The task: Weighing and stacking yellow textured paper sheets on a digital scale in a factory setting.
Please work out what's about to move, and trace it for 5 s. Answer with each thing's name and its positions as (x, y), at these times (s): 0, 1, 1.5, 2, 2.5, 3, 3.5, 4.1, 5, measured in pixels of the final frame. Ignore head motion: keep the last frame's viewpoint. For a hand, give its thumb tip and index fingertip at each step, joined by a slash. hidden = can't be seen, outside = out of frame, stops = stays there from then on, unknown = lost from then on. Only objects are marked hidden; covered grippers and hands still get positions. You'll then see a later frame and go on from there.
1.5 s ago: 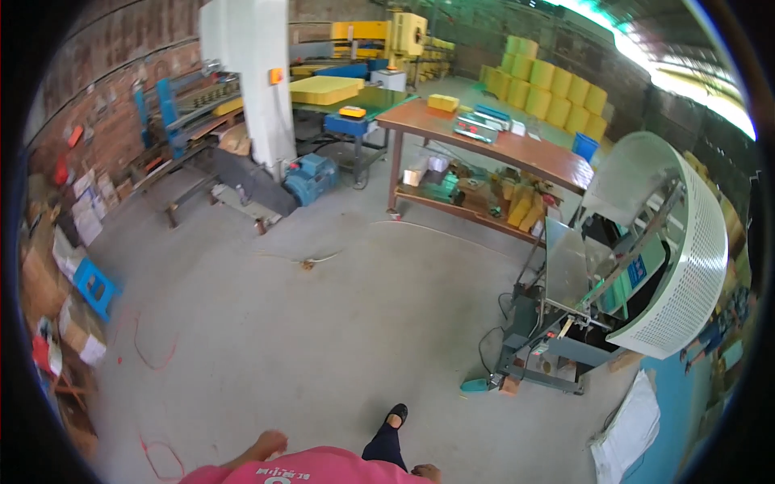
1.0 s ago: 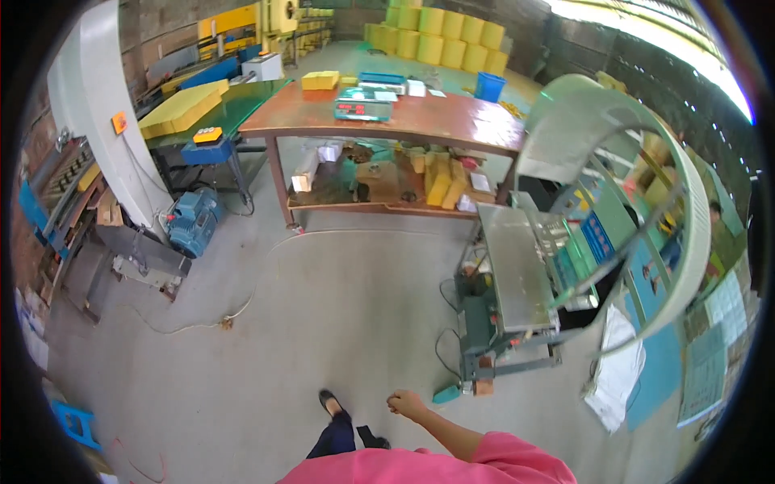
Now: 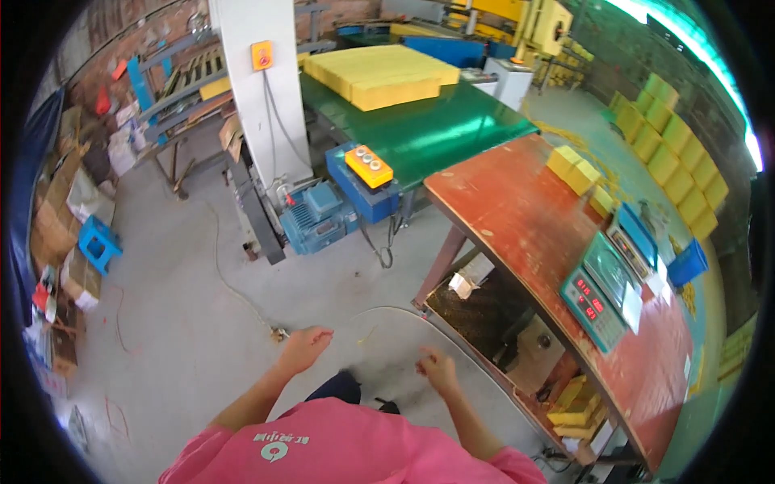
left hand: (327, 338)/(327, 334) (369, 193)/(370, 173) (362, 197)/(364, 187) (364, 190)/(363, 185) stops
right hand: (421, 360)/(417, 351) (379, 184)/(377, 172) (371, 185)/(372, 174) stops

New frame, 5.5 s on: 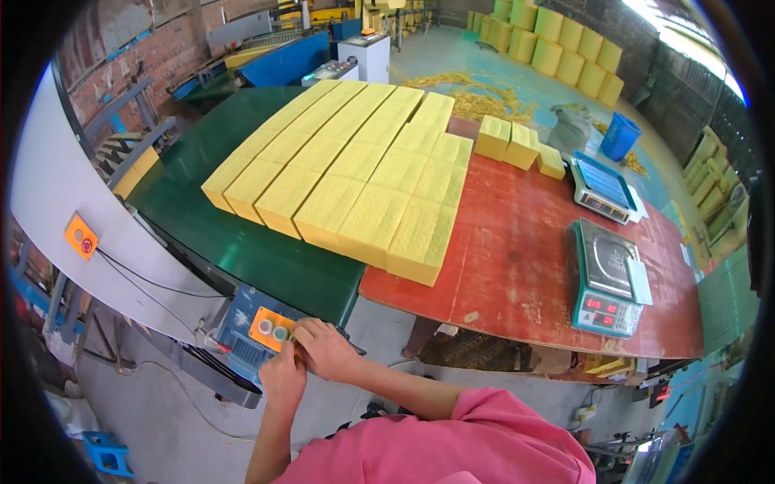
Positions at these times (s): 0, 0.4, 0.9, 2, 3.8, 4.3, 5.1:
thick yellow paper block: (420, 240) (420, 240) (420, 240) (570, 281) hidden (608, 300) (522, 299)
left hand: (297, 355)/(292, 349) (291, 358)/(286, 349) (303, 349)/(300, 330) (494, 277)/(489, 252) (653, 351)/(650, 353) (641, 346)/(639, 347) (497, 289)/(484, 270)
right hand: (301, 349)/(296, 334) (298, 352)/(291, 336) (366, 343)/(354, 320) (618, 283)/(631, 269) (608, 398)/(606, 392) (591, 403)/(587, 403) (502, 353)/(487, 341)

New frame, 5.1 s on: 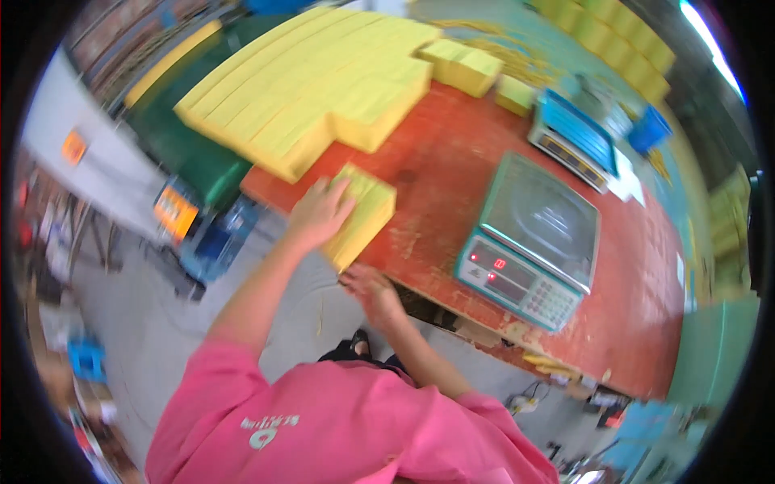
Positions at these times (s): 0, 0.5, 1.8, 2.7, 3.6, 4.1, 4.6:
thick yellow paper block: (357, 215) (380, 216) (561, 204) (554, 206) stops
thick yellow paper block: (367, 114) (367, 114) (367, 114) (387, 193) (340, 234) (349, 245) (586, 160)
left hand: (348, 202)/(343, 180) (352, 215)/(359, 209) (539, 187)/(530, 202) (363, 210)/(390, 170) (309, 235)/(325, 232) (319, 255)/(334, 246) (552, 144)/(554, 142)
right hand: (359, 283)/(353, 266) (398, 258)/(408, 241) (583, 218)/(582, 206) (406, 164)/(409, 149) (361, 245)/(376, 239) (375, 262)/(387, 245) (609, 193)/(595, 181)

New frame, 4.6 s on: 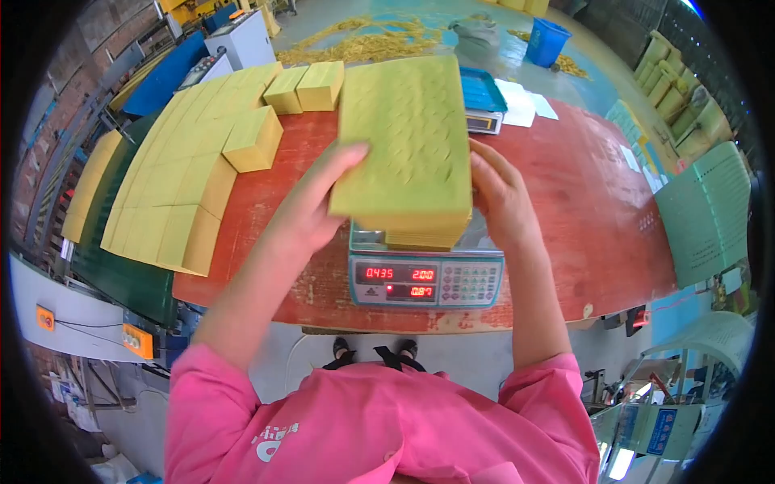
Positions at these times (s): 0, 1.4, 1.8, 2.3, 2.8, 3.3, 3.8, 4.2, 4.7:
thick yellow paper block: (424, 235) (431, 226) (428, 216) stops
thick yellow paper block: (403, 143) (437, 152) (449, 157) stops
short yellow paper stack: (373, 84) (373, 84) (373, 84) (373, 84) (373, 84) (373, 84) (373, 84) (377, 81) (390, 93)
left hand: (354, 150)/(375, 136) (394, 154)/(407, 149) (254, 223)/(288, 214) (294, 234)/(326, 237) (304, 222)/(335, 226) (312, 230)/(336, 230) (329, 121)/(334, 131) (384, 83)/(381, 81) (386, 76)/(385, 74)
right hand: (469, 155)/(458, 145) (480, 157)/(453, 155) (557, 273)/(529, 255) (519, 311)/(493, 296) (515, 294)/(493, 284) (377, 290)/(361, 286) (286, 282)/(286, 274) (301, 281)/(298, 281) (300, 285)/(299, 282)

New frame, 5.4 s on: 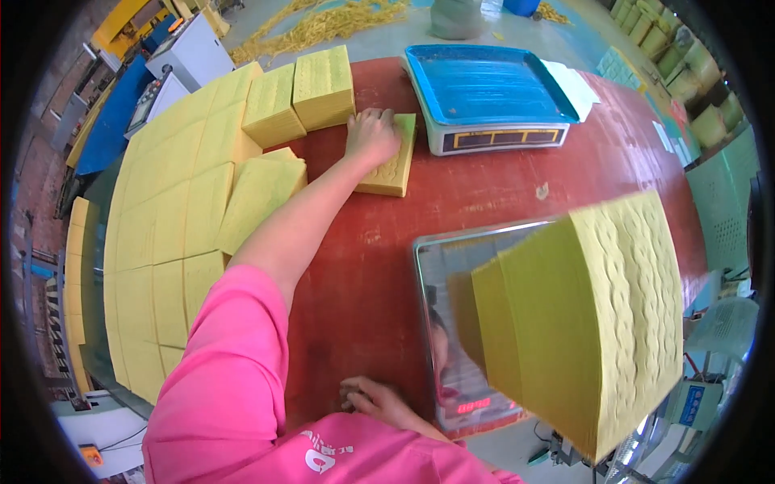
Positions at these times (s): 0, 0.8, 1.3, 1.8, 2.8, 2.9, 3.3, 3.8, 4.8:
short yellow paper stack: (387, 155) (395, 184) (373, 251) (374, 417) (380, 445) (381, 438) (381, 442) (380, 437) hidden
left hand: (394, 128)/(387, 114) (386, 159)/(377, 126) (382, 224)/(371, 194) (374, 394)/(351, 368) (391, 461)/(383, 458) (388, 457)/(383, 453) (386, 459)/(385, 459) (392, 459)/(391, 459) (343, 472)/(352, 454)
right hand: (349, 396)/(341, 389) (355, 389)/(346, 379) (350, 394)/(343, 383) (415, 461)/(406, 456) (423, 444)/(413, 440) (422, 446)/(411, 442) (423, 450)/(413, 445) (435, 450)/(424, 444) (424, 471)/(417, 450)

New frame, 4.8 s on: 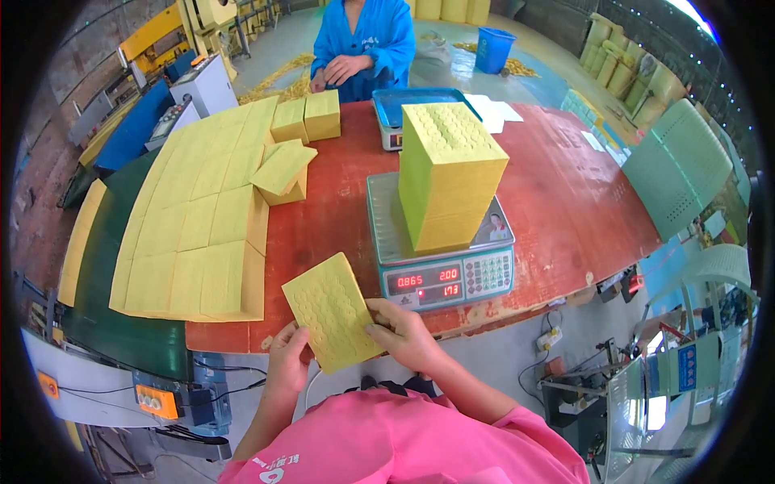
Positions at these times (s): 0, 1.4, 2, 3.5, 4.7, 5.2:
thick yellow paper block: (452, 157) (452, 157) (452, 157) (452, 157) (452, 157) (437, 180)
thin bunch of yellow sheets: (334, 311) (435, 114) (440, 129) (440, 135) (452, 132) (429, 135)
left hand: (304, 330)/(314, 319) (400, 97)/(400, 108) (411, 119)/(405, 132) (406, 128)/(398, 124) (312, 211)/(321, 212) (377, 178)/(392, 182)
right hand: (371, 330)/(365, 308) (462, 87)/(457, 76) (457, 105)/(452, 94) (466, 105)/(465, 95) (531, 179)/(524, 164) (481, 200)/(468, 192)

